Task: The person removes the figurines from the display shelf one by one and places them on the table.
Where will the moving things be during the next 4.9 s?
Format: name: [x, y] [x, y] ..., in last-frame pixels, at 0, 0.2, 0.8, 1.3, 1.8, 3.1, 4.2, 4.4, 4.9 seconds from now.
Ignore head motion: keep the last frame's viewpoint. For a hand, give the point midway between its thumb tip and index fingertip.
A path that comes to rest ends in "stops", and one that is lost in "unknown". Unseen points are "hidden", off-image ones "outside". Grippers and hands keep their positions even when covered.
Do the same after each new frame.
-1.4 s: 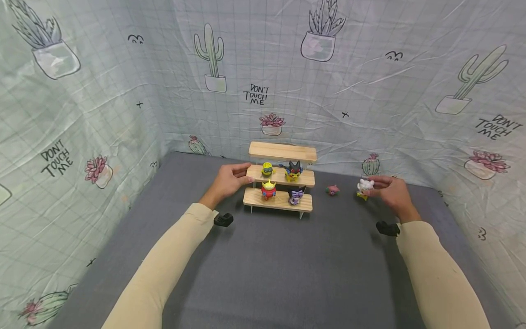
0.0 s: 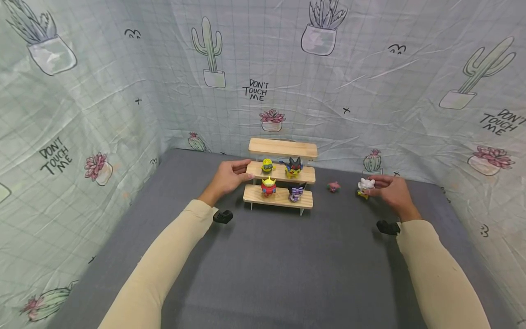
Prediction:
right hand: [364, 186] [364, 186] [365, 186] [370, 181] [367, 177] [331, 182] [312, 172] [309, 171] [299, 168]

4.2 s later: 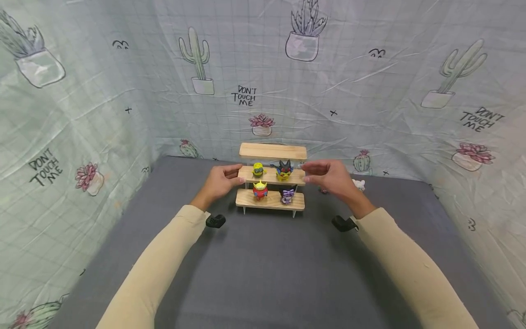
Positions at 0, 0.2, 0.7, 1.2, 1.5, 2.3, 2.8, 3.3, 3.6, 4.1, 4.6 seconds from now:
black and yellow pointy-eared figurine: [284, 170] [284, 170] [284, 170] [284, 171] [284, 171] [289, 168] [297, 167] [306, 170] [312, 174] [320, 178] [325, 182]
right hand: [301, 174] [299, 173] [289, 170] [281, 170] [282, 170] [288, 168] [297, 167] [307, 170] [312, 172] [320, 177] [326, 182]

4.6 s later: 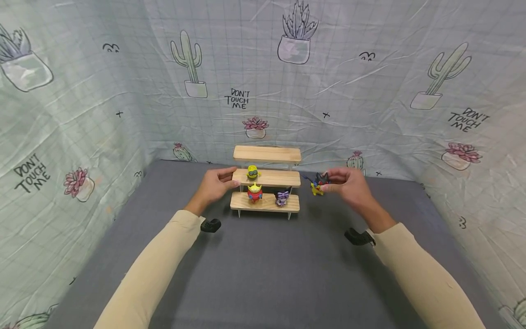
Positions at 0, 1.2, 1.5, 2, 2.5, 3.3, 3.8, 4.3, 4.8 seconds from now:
black and yellow pointy-eared figurine: [319, 184] [321, 190] [321, 191] [321, 192] [320, 193] [320, 195] stops
right hand: [320, 183] [324, 189] [324, 191] [324, 192] [323, 192] [323, 195] stops

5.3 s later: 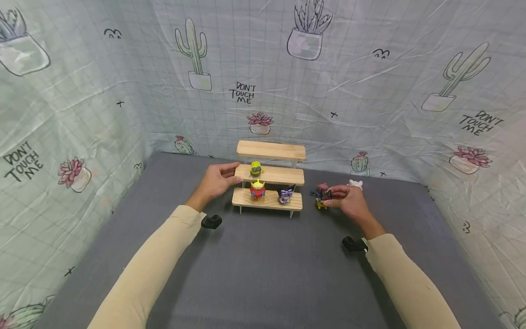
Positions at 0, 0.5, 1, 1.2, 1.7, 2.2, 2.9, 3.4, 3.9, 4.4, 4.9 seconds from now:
small green figurine: [256, 169] [256, 169] [256, 169] [256, 169] [256, 169] [256, 169] [256, 169] [256, 169] [254, 170] [255, 169] [280, 164]
right hand: [325, 198] [324, 199] [324, 202] [324, 203] [324, 202] [330, 192] [307, 179] [273, 169] [250, 168] [249, 166] [276, 162]

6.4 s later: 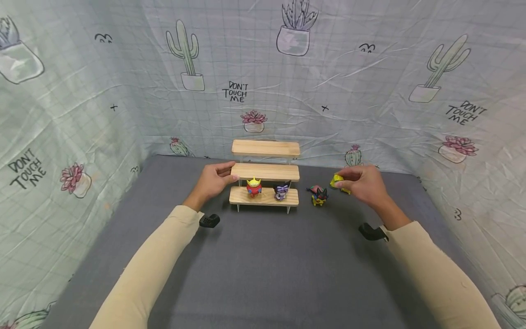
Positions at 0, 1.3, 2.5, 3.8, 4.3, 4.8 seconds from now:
small green figurine: [337, 181] [348, 192] [348, 200] [347, 203] [352, 223] [352, 223]
right hand: [334, 181] [346, 191] [346, 200] [346, 201] [347, 197] [350, 219]

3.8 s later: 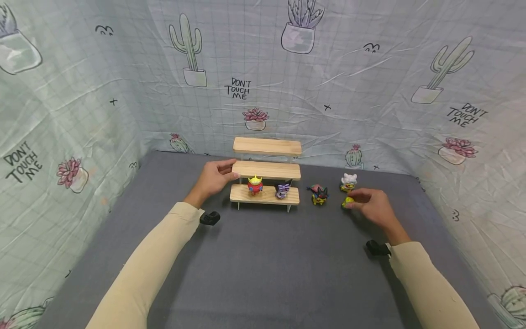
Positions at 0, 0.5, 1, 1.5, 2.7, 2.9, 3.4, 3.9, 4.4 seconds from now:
small green figurine: [348, 203] [352, 223] [352, 223] [350, 215] [348, 201] stops
right hand: [347, 200] [348, 196] [350, 218] [347, 216] [348, 200] [348, 202] [351, 200] [334, 189] [289, 184]

